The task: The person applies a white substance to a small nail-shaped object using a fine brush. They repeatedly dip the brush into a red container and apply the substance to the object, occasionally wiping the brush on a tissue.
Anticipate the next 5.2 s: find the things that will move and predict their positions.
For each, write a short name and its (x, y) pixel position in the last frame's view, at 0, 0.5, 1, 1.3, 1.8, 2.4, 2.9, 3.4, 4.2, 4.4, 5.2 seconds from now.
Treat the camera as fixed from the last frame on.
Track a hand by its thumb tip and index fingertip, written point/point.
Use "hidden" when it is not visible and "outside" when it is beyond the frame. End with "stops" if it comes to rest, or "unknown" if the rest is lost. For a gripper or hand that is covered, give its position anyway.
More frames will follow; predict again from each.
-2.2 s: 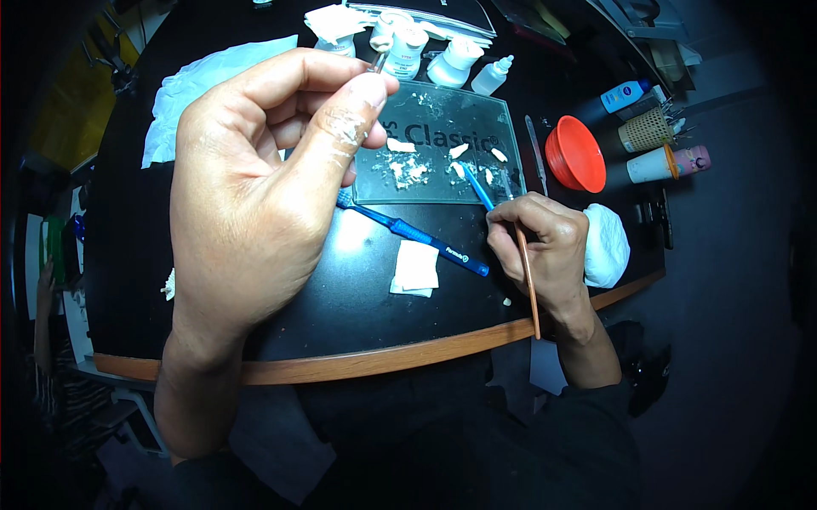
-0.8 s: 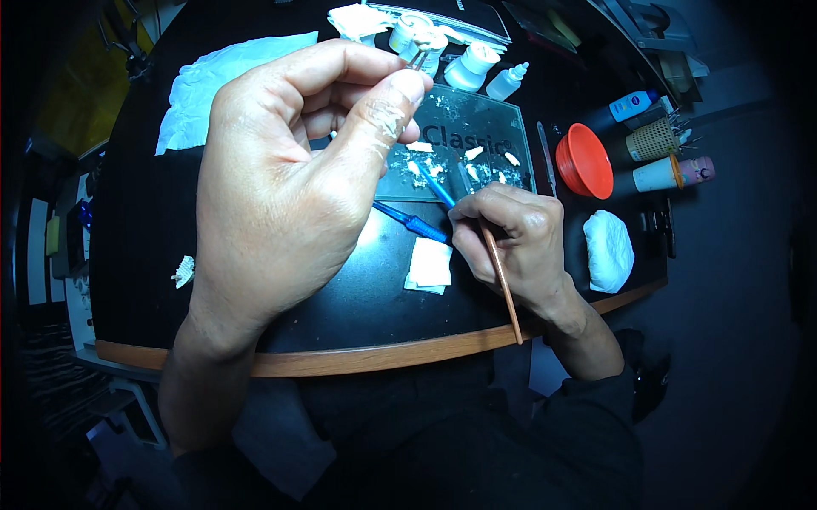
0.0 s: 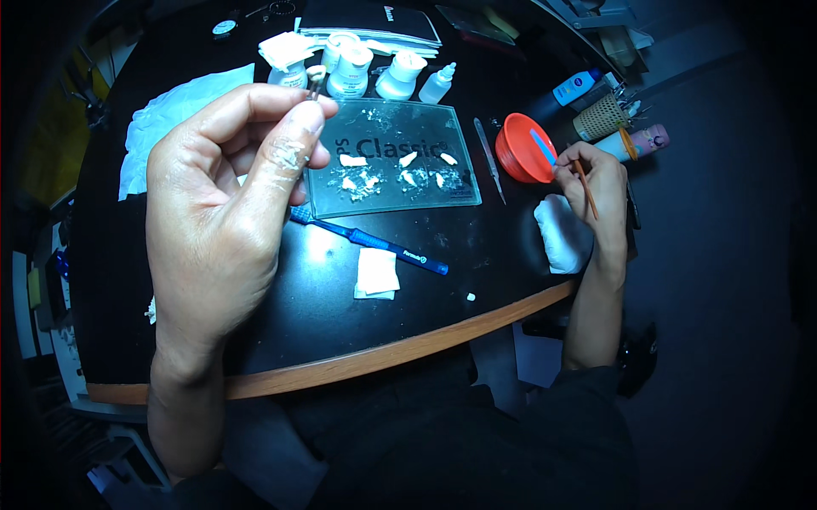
metal tweezers holding a small white tooth crown: (314, 88) (303, 84) (268, 57) (269, 56) (271, 54) (274, 52) (281, 59) (312, 89) (340, 127) (338, 129) (302, 111)
fine brush with orange-brown handle: (585, 185) (604, 157) (566, 150) (573, 182) (444, 298) (447, 210) (460, 213) (475, 139) (491, 194) (480, 195) (492, 220)
thin blue spatula: (546, 150) (555, 134) (531, 135) (519, 129) stops
small folded white tissue: (377, 273) (377, 273) (377, 273) (377, 273) (373, 252) (360, 160) (409, 170) (405, 112) (390, 122) stops
left hand: (311, 114)/(333, 104) (298, 110)/(319, 99) (263, 88)/(288, 74) (233, 84)/(265, 70) (248, 79)/(277, 68) (271, 88)/(291, 78) (273, 93)/(292, 83) (310, 111)/(330, 112) (339, 146)/(357, 151) (338, 148)/(356, 158) (296, 121)/(314, 132)
right hand: (561, 166)/(564, 162) (568, 149)/(576, 151) (531, 131)/(547, 137) (527, 142)/(536, 147) (396, 259)/(395, 253) (385, 167)/(395, 164) (429, 184)/(432, 179) (422, 116)/(431, 115) (470, 162)/(468, 146) (453, 176)/(450, 157) (452, 206)/(458, 198)

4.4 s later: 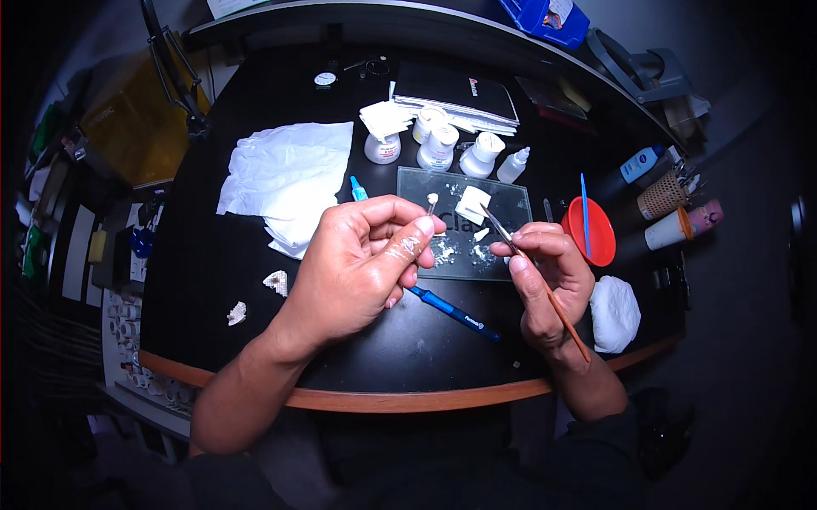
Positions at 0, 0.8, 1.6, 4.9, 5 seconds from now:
metal tweezers holding a small white tooth crown: (430, 209) (403, 190) (406, 188) (328, 123) (308, 114)
fine brush with orange-brown handle: (537, 278) (545, 295) (547, 291) (549, 309) (549, 309)
left hand: (429, 226)/(442, 234) (399, 199)/(411, 208) (402, 197)/(412, 206) (336, 148)/(354, 147) (309, 132)/(331, 131)
right hand: (519, 259)/(518, 243) (516, 281)/(522, 275) (517, 276)/(523, 271) (554, 122)/(558, 118) (555, 120)/(559, 117)

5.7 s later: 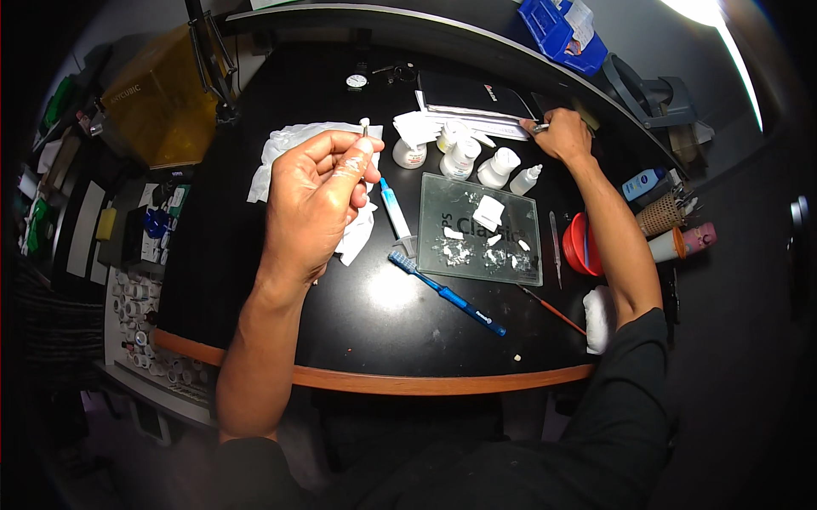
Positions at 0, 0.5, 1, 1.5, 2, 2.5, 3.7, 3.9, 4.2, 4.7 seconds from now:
metal tweezers holding a small white tooth crown: (365, 130) (377, 133) (384, 139) (390, 144) (406, 158) (444, 209) (435, 346) (427, 365) (417, 364) (428, 395)
black pen: (541, 127) (547, 123) (544, 106) (529, 114) (521, 99) (519, 95) hidden hidden hidden (492, 107)
black-covered notebook: (475, 101) (475, 97) (471, 90) (465, 93) (468, 133) stops
left hand: (366, 146)/(383, 149) (378, 150)/(392, 151) (384, 158)/(399, 156) (391, 160)/(406, 161) (403, 174)/(413, 175) (430, 222)/(435, 220) (423, 348)/(427, 342) (418, 369)/(422, 363) (420, 381)/(426, 375) (430, 414)/(439, 408)
right hand: (526, 127)/(547, 130) (533, 123)/(541, 112) (524, 98)/(539, 118) (512, 99)/(509, 97) (522, 73)/(496, 96) (491, 104)/(485, 107) (486, 96)/(485, 102) stops

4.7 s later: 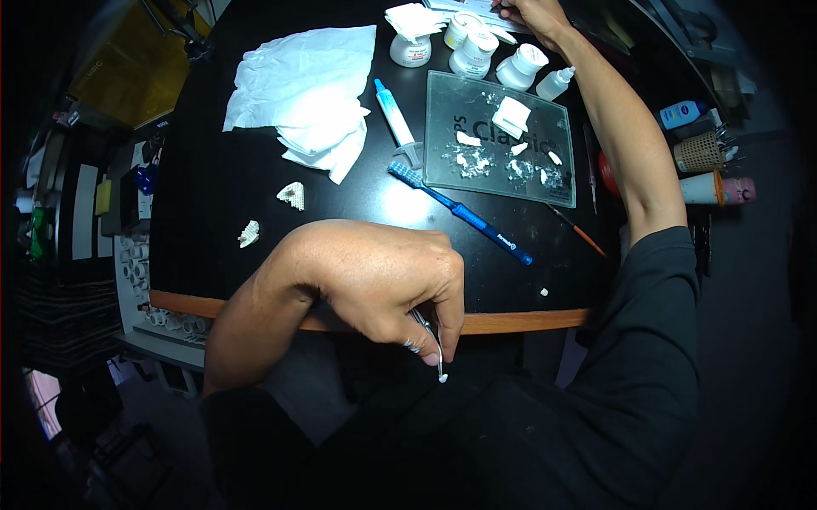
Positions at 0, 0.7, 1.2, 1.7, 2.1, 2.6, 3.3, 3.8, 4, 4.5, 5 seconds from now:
metal tweezers holding a small white tooth crown: (435, 342) (439, 324) (442, 315) stops
left hand: (436, 366)/(448, 357) (442, 344)/(454, 336) (442, 335)/(451, 327) stops

